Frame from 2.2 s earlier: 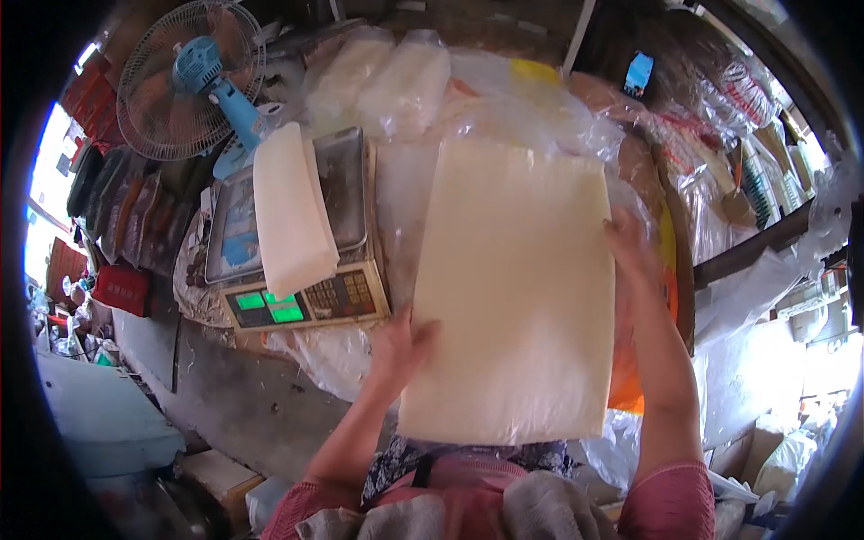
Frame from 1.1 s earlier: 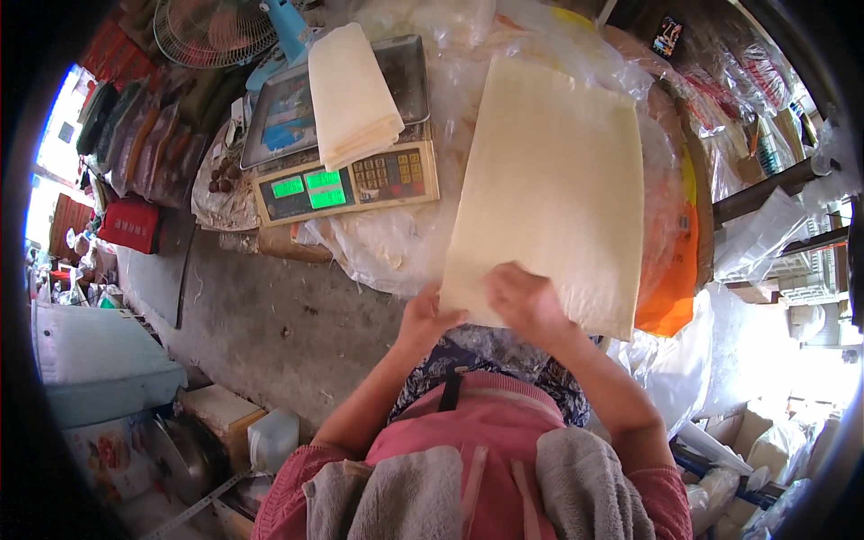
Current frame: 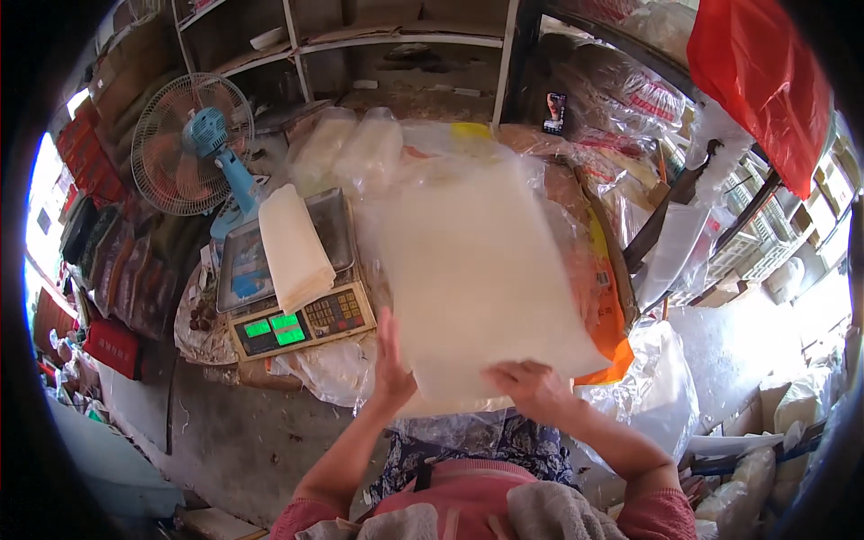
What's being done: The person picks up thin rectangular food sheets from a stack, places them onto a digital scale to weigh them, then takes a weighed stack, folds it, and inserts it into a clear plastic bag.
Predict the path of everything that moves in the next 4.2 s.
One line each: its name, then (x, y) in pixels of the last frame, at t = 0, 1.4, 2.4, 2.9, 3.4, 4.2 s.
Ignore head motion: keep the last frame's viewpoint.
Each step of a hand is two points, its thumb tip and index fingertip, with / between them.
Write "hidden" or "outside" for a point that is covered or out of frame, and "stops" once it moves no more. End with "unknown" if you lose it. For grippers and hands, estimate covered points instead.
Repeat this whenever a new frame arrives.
thin pale food sheet: (479, 283) (471, 308) (457, 337) (465, 314) (473, 302) (432, 286)
left hand: (427, 355)/(397, 319) (450, 368)/(439, 336) (399, 365)/(388, 340) (451, 371)/(435, 328) (415, 315)/(408, 301) (439, 328)/(408, 296)
right hand: (516, 385)/(490, 370) (546, 321)/(560, 303) (513, 380)/(504, 368) (509, 338)/(529, 307) (517, 326)/(520, 313) (467, 355)/(476, 325)

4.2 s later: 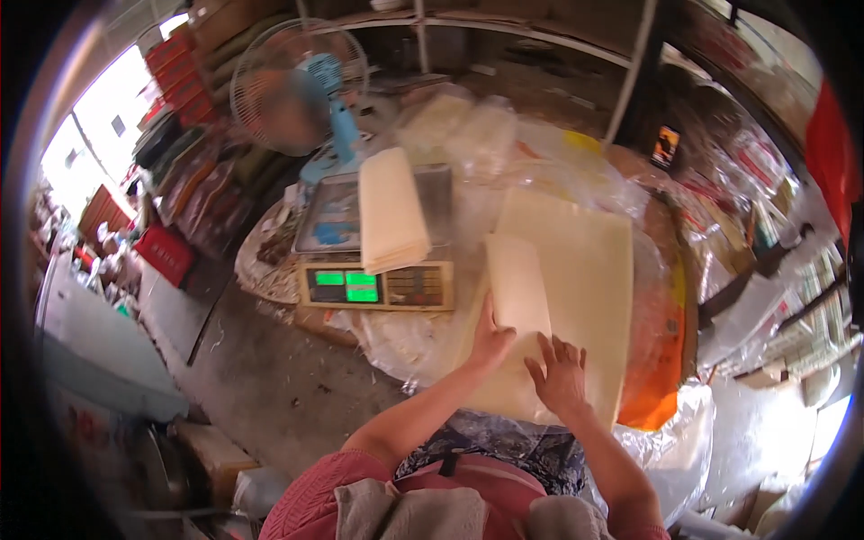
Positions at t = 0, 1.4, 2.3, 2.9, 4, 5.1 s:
thin pale food sheet: (518, 286) (391, 204) stops
thin pale food sheet: (583, 290) (548, 318) (603, 300) (566, 304) (535, 316) (555, 316)
left hand: (513, 328)/(491, 289) (478, 382)/(463, 340) (496, 345)/(485, 307) (475, 321)/(472, 310) (466, 310)/(442, 269) (494, 312)/(497, 293)
right hand: (531, 363)/(549, 337) (521, 375)/(520, 370) (567, 405)/(554, 380) (615, 365)/(615, 360) (559, 364)/(549, 338) (586, 358)/(590, 351)

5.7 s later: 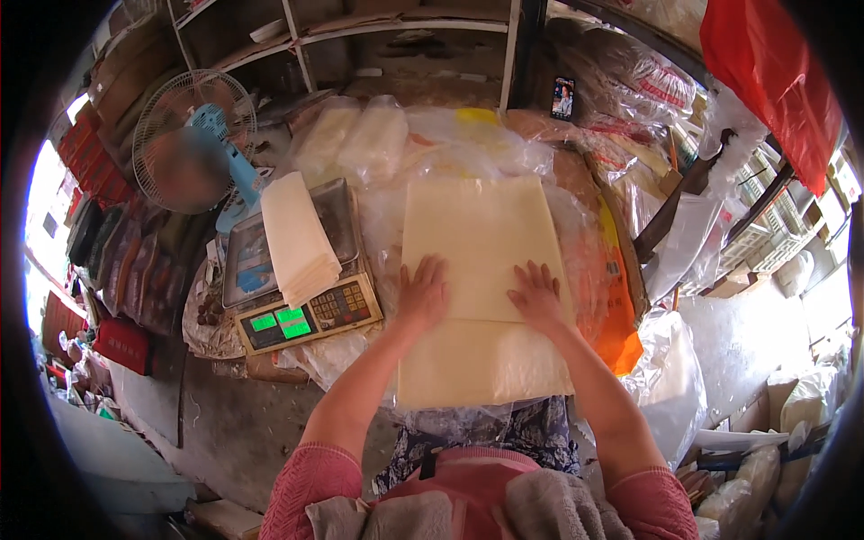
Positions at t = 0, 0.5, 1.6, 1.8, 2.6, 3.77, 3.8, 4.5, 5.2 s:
thin pale food sheet: (482, 290) (401, 248) (297, 234) stops
thin pale food sheet: (468, 297) (468, 297) (468, 297) (468, 297) (472, 286) (484, 296) (486, 297) (483, 292) (477, 295)
left hand: (447, 286)/(442, 262) (392, 299)/(352, 255) (341, 299)/(323, 265) (378, 345)/(362, 314) (447, 367)/(448, 345) (417, 351)/(434, 341) (418, 352)/(434, 341) (414, 317)/(400, 300) (407, 343)/(413, 323)
right hand: (516, 295)/(523, 264) (464, 298)/(469, 267) (443, 390)/(441, 378) (434, 391)/(435, 383) (461, 358)/(465, 338) (558, 368)/(545, 352) (572, 364)/(560, 350) (561, 305)/(562, 303) (515, 327)/(517, 300)

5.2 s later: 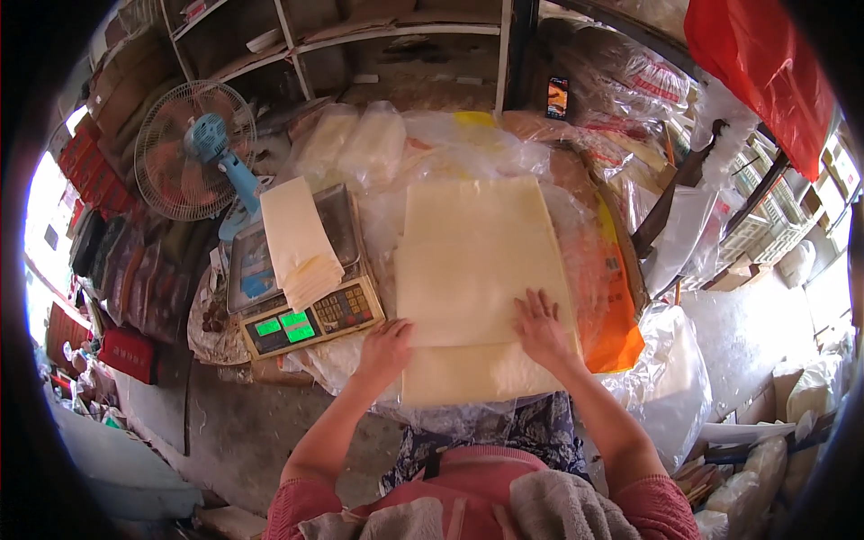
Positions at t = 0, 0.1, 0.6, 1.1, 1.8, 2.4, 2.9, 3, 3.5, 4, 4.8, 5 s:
thin pale food sheet: (479, 293) (480, 291) (477, 315) (479, 301) (484, 292) (435, 274) (302, 236) (304, 236) (297, 235) stops
thin pale food sheet: hidden hidden hidden hidden (476, 286) (476, 286) (476, 286) (476, 286) (476, 286) (480, 281) (492, 299) (483, 301)
left hand: (411, 342)/(417, 323) (407, 350)/(415, 325) (422, 366)/(423, 350) (454, 357)/(443, 317) (463, 297)/(444, 267) (444, 314)/(402, 274) (299, 253)/(277, 230) (301, 252)/(281, 223) (300, 253)/(292, 221) (455, 366)/(462, 353) (421, 354)/(431, 339) (412, 358)/(420, 352)
right hand: (518, 324)/(519, 298) (481, 335)/(477, 300) (524, 380)/(517, 359) (508, 327)/(525, 276) (529, 283)/(543, 268) (482, 352)/(485, 319) (496, 355)/(493, 325) (498, 355)/(494, 327) (452, 386)/(454, 380) (466, 379)/(459, 343) (518, 390)/(496, 372) (541, 407)/(524, 378)

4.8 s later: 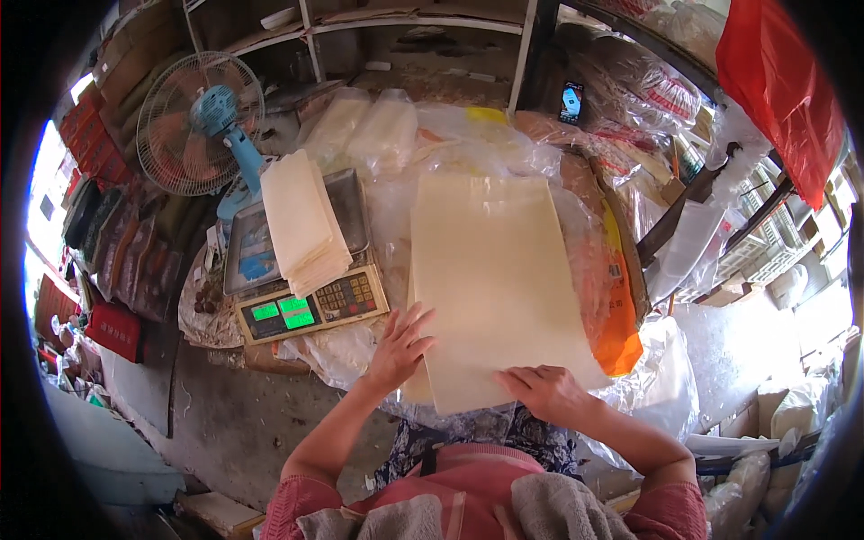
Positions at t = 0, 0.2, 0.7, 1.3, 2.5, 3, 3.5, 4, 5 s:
thin pale food sheet: (497, 297) (488, 298) (486, 280) (483, 289) (483, 295) (489, 294) (485, 294) (472, 282) (307, 227)
left hand: (421, 348)/(432, 333) (411, 352)/(420, 347) (418, 291)/(400, 267) (440, 338)/(440, 313) (452, 347)/(442, 307) (432, 296)/(424, 284) (461, 292)/(452, 265) (460, 321)/(441, 277) (342, 218)/(320, 199)
right hand: (521, 390)/(500, 371) (545, 407)/(528, 377) (556, 304)/(558, 307) (518, 323)/(516, 299) (520, 322)/(545, 290) (541, 313)/(538, 310) (508, 304)/(518, 272) (495, 309)/(496, 286) (528, 354)/(516, 334)

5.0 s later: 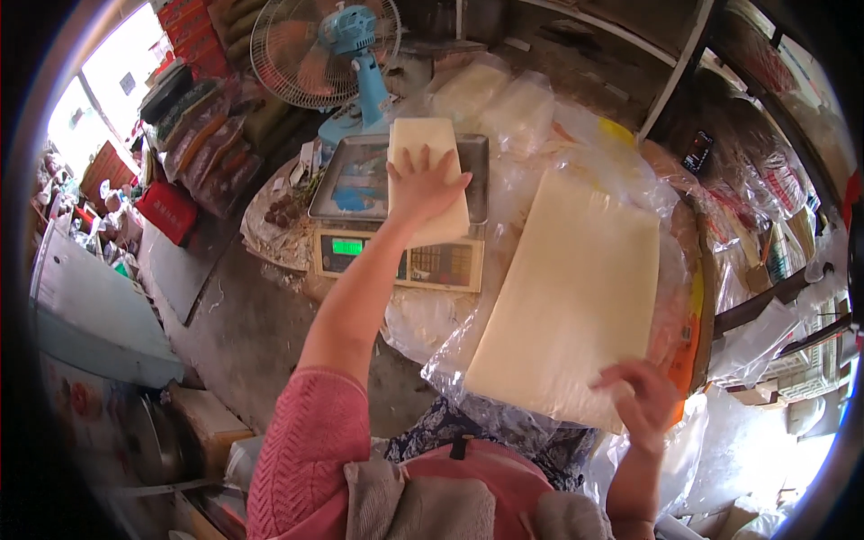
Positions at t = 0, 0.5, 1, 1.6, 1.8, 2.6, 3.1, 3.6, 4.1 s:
thin pale food sheet: (574, 294) (574, 294) (574, 294) (581, 290) (582, 292) (672, 242) (605, 303) (557, 366) (571, 308)
left hand: (467, 180)/(448, 153) (493, 180)/(479, 140) (483, 380)/(478, 330) (492, 379)/(503, 351) (522, 396)/(539, 376) (517, 375)/(527, 344) (517, 342)/(521, 300) (481, 332)/(484, 326) (531, 349)/(541, 315)

